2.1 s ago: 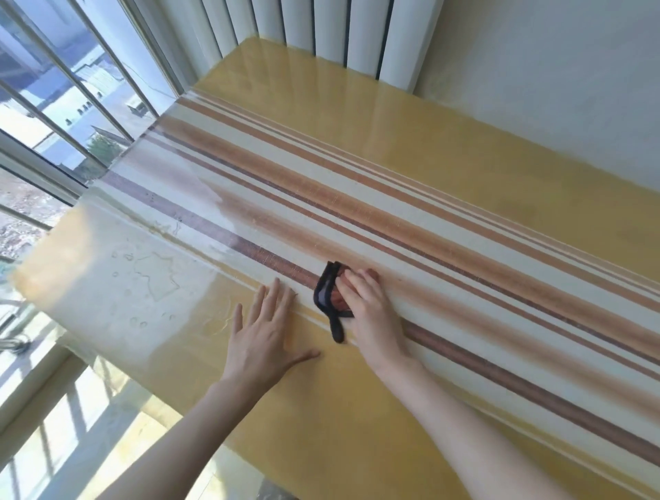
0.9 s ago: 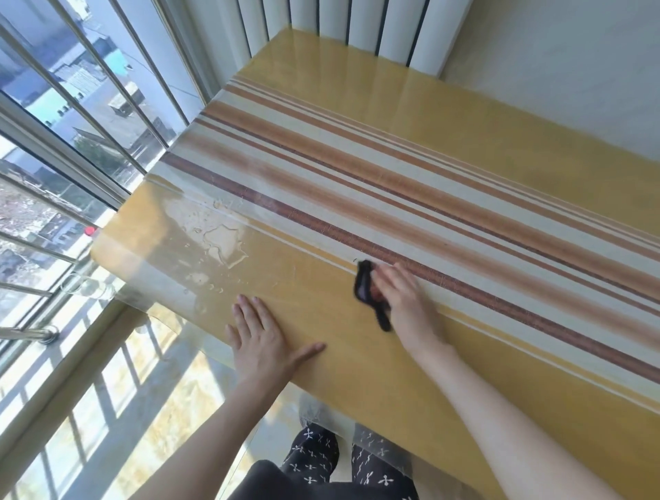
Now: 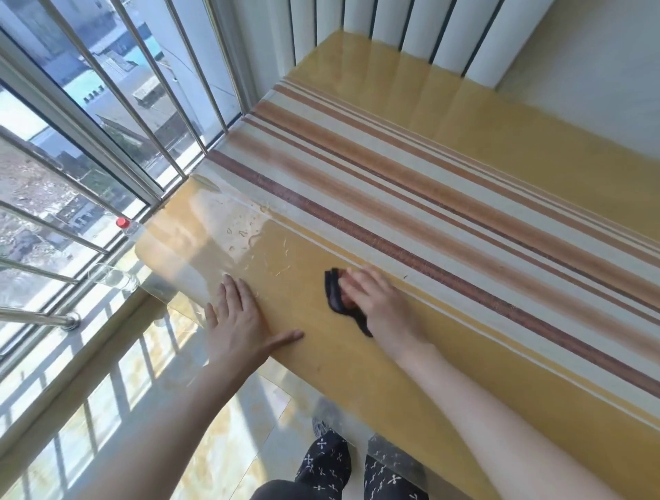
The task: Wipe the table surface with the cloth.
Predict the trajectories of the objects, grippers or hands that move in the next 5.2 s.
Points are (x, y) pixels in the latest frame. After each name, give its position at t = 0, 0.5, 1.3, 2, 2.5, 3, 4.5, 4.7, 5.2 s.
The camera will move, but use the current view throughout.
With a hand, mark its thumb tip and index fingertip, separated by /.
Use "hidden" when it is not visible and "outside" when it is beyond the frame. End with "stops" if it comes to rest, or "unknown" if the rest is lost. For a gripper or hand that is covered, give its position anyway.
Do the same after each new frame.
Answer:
dark gray and reddish cloth: (344, 293) (344, 276) (312, 333) (317, 294) (298, 229) (289, 203) (392, 145) (417, 127) (399, 119)
left hand: (304, 329)/(237, 273) (305, 329)/(236, 273) (262, 304)/(212, 247) (217, 267)/(192, 210) (228, 257)/(199, 189) (227, 254)/(203, 183) (371, 141)/(350, 102) (374, 139)/(353, 98) (382, 140)/(358, 90)
right hand: (373, 306)/(347, 275) (371, 287)/(345, 258) (325, 374)/(315, 326) (317, 330)/(330, 289) (312, 252)/(311, 217) (304, 222)/(300, 188) (417, 158)/(399, 135) (437, 143)/(423, 115) (420, 130)/(404, 108)

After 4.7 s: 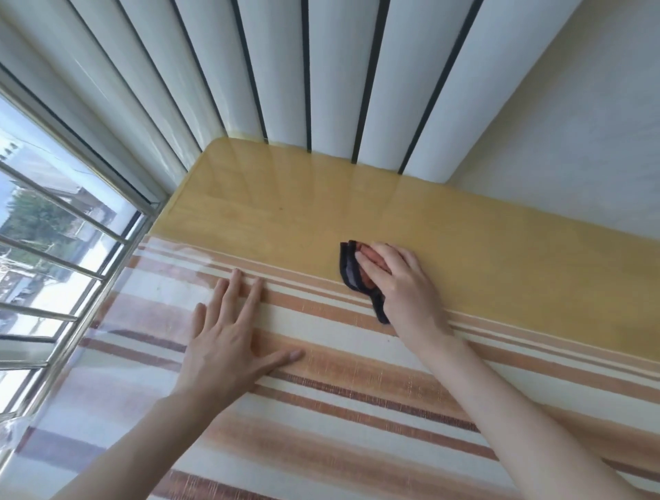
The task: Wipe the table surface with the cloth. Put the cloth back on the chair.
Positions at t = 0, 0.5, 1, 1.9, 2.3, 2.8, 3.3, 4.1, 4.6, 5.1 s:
dark gray and reddish cloth: (361, 270) (333, 267) (291, 245) (245, 172) (220, 201) (164, 385) (147, 343) outside hidden hidden
left hand: (302, 351)/(255, 267) (316, 328)/(262, 246) (283, 332)/(220, 252) (228, 366)/(155, 289) (228, 365)/(156, 289) (77, 496)/(42, 428) outside outside unknown
right hand: (396, 289)/(365, 253) (367, 277)/(337, 249) (322, 258)/(290, 230) (270, 176)/(243, 153) (249, 200)/(211, 182) (203, 372)/(153, 361) (185, 345)/(145, 318) outside unknown

